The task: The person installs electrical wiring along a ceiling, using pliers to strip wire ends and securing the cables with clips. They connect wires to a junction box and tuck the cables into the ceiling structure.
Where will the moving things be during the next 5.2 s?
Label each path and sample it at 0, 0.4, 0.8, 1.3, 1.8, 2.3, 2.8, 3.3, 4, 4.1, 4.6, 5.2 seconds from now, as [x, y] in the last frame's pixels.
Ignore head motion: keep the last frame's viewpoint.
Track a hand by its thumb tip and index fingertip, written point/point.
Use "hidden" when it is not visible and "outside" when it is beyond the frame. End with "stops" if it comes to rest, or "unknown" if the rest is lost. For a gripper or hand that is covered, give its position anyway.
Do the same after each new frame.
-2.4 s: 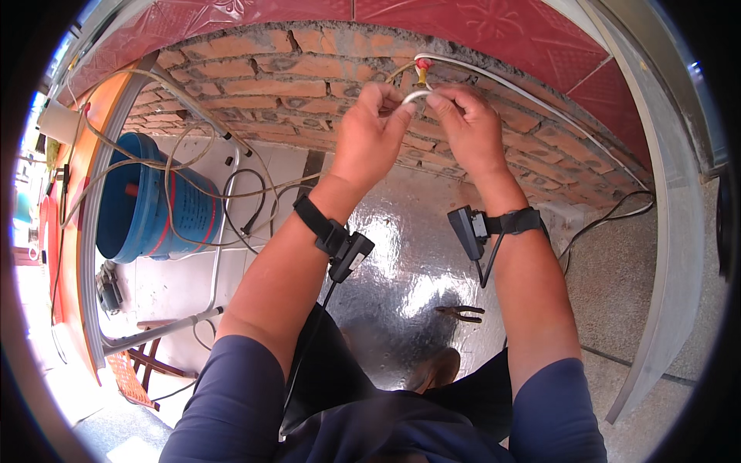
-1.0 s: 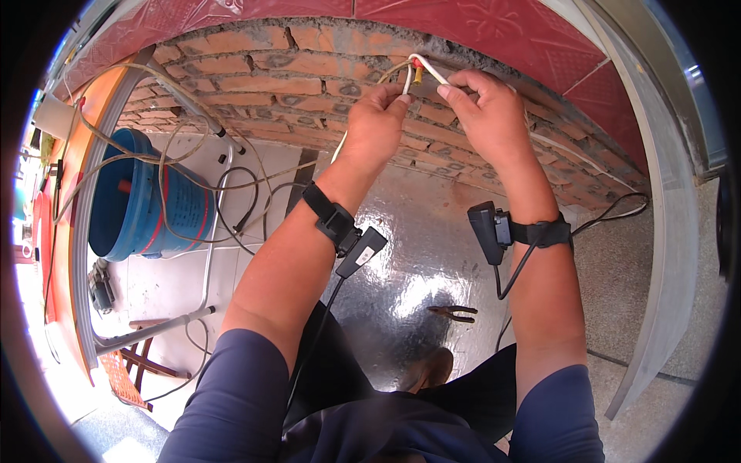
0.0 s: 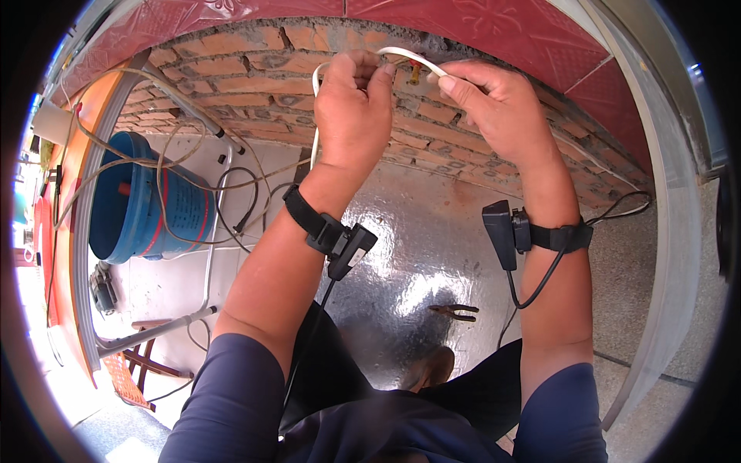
white electrical cable: [405, 52] [409, 84] [445, 78] [448, 87] [440, 86] [436, 85] [427, 106] [426, 105] [428, 109] [427, 110] [435, 122] [426, 139]
left hand: [387, 69]/[376, 62] [395, 84]/[392, 74] [417, 105]/[415, 96] [436, 139]/[433, 130] [412, 132]/[405, 123] [419, 117]/[413, 109] [423, 115]/[412, 111] [422, 108]/[424, 97] [427, 117]/[415, 107] [426, 118]/[413, 108] [420, 120]/[400, 116] [425, 114]/[414, 118]
right hand: [443, 81]/[435, 72] [423, 112]/[411, 100] [450, 112]/[433, 98] [436, 108]/[430, 98] [426, 96]/[438, 86] [429, 98]/[431, 81] [425, 128]/[426, 103] [432, 122]/[430, 103] [437, 122]/[425, 103] [441, 123]/[426, 101] [452, 129]/[427, 102] [440, 129]/[424, 119]

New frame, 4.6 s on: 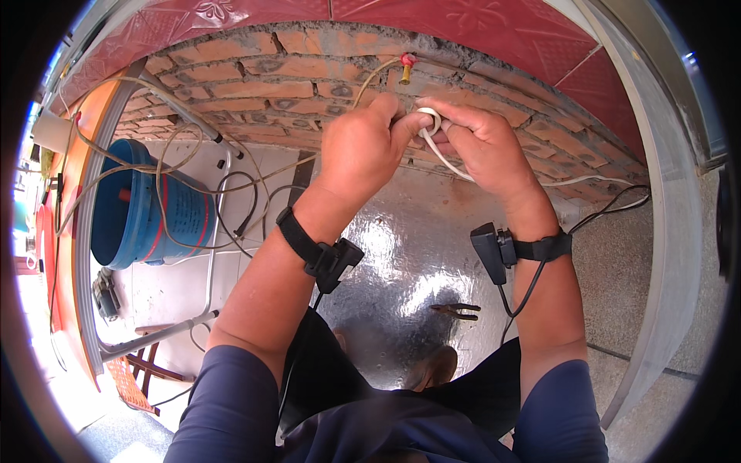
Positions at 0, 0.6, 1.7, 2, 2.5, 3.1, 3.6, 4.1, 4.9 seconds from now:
white electrical cable: [430, 122] [422, 139] [401, 79] [402, 74] [400, 76] [400, 69] [400, 67] [402, 70] [396, 69]
left hand: [414, 119]/[395, 117] [420, 113]/[408, 118] [402, 90]/[397, 89] [403, 84]/[398, 81] [401, 91]/[390, 80] [377, 78]/[368, 78] [369, 80]/[360, 78] [369, 78]/[360, 76] [368, 89]/[360, 81]
right hand: [447, 127]/[421, 102] [434, 128]/[419, 119] [417, 84]/[415, 73] [422, 92]/[427, 78] [417, 90]/[425, 81] [438, 86]/[445, 86] [450, 108]/[456, 98] [500, 150]/[492, 152] [517, 116]/[506, 117]

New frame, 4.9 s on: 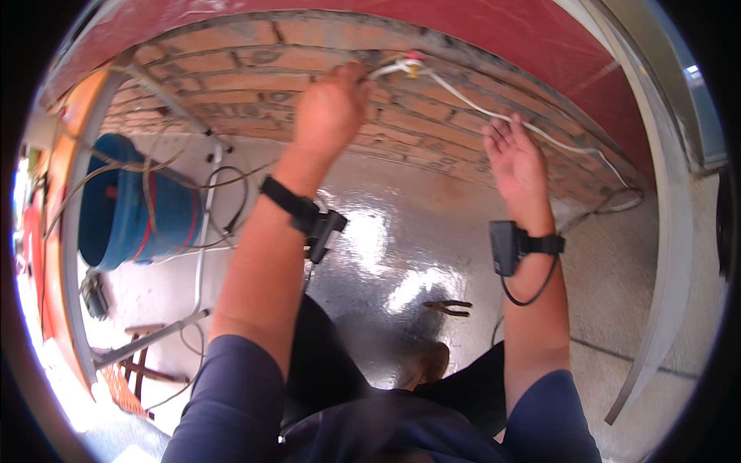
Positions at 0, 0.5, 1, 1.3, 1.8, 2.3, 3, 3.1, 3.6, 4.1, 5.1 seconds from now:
left hand: [370, 84]/[362, 76] [356, 124]/[349, 108] [261, 146]/[261, 133] [227, 193]/[220, 183] [175, 318]/[163, 306] [312, 372]/[298, 354] [308, 374]/[291, 355] [308, 374]/[292, 356] [301, 375]/[286, 358] [299, 375]/[283, 358] [297, 378]/[280, 361]
right hand: [519, 119]/[508, 119] [483, 148]/[466, 151] [477, 218]/[465, 222] [444, 243]/[435, 248] [367, 272]/[364, 278] [371, 270]/[368, 274] [365, 278]/[366, 282] [366, 278]/[366, 281] [362, 276]/[360, 280] [360, 281]/[358, 282] [358, 282]/[357, 283]

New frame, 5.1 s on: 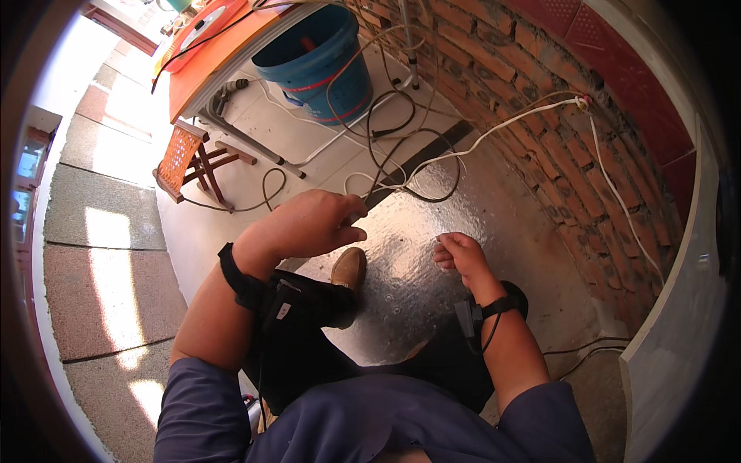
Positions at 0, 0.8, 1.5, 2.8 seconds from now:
white electrical cable: [572, 102] [572, 102] [536, 111] [550, 202]
left hand: [362, 235]/[359, 217] [338, 239]/[337, 220] [337, 244]/[336, 227] [385, 260]/[386, 254]
right hand: [442, 238]/[439, 241] [419, 196]/[425, 172] [444, 206]/[450, 206] [528, 294]/[517, 290]

